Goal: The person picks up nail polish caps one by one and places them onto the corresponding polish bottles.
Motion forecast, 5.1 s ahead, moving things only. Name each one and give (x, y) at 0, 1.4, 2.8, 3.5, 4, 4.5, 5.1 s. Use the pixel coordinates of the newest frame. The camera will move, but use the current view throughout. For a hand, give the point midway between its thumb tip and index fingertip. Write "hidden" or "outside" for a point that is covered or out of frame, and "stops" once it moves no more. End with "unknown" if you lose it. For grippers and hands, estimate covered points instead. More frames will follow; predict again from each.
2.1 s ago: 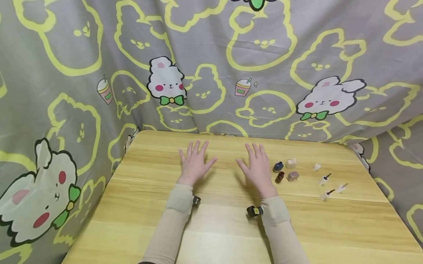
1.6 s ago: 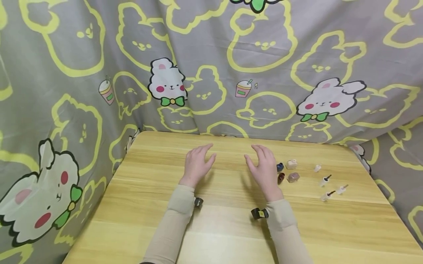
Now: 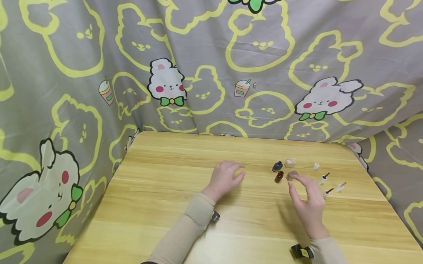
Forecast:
left hand: (245, 170) (275, 175) (283, 175) stops
right hand: (295, 180) (344, 189) (333, 192) (327, 195) stops

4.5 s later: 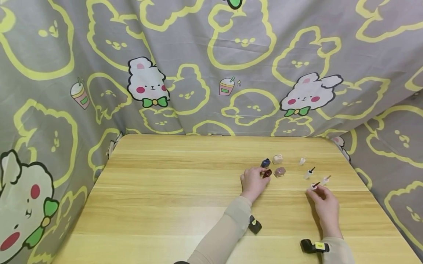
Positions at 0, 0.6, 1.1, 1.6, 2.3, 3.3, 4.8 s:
dark red nail polish bottle: (267, 173) (266, 174) (266, 173) (267, 175) (261, 174) (246, 170) (225, 164)
white cap with red brush: (313, 188) (313, 188) (314, 188) (314, 188) (313, 188) (298, 183) (256, 168)
left hand: (271, 175) (270, 175) (271, 175) (272, 177) (266, 176) (250, 171) (227, 165)
right hand: (313, 189) (314, 189) (313, 190) (314, 190) (312, 190) (297, 186) (255, 170)

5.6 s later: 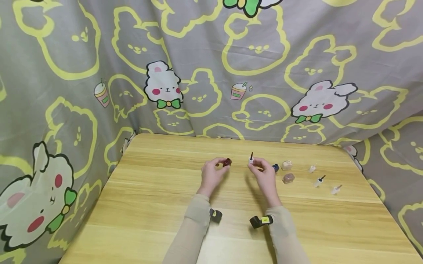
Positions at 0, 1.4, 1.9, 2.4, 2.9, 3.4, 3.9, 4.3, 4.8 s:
dark red nail polish bottle: (227, 162) (227, 162) (228, 162) (229, 163) (230, 164) (231, 165) (232, 166) stops
left hand: (229, 164) (229, 164) (230, 164) (232, 164) (233, 165) (234, 166) (235, 167) stops

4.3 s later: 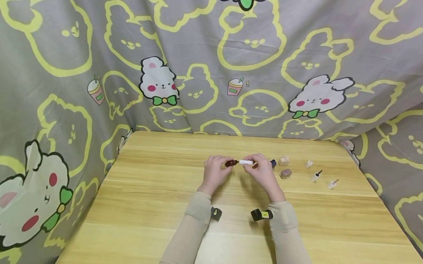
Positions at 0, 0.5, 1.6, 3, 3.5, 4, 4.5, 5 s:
dark red nail polish bottle: (231, 163) (232, 164) (233, 165) (225, 161) (217, 159) (208, 160) stops
white cap with red brush: (245, 162) (244, 163) (243, 162) (230, 155) (220, 152) (209, 154) stops
left hand: (234, 164) (235, 165) (237, 166) (228, 161) (219, 159) (209, 161) stops
right hand: (245, 164) (243, 164) (242, 163) (237, 154) (231, 150) (220, 149) (207, 153) (209, 154)

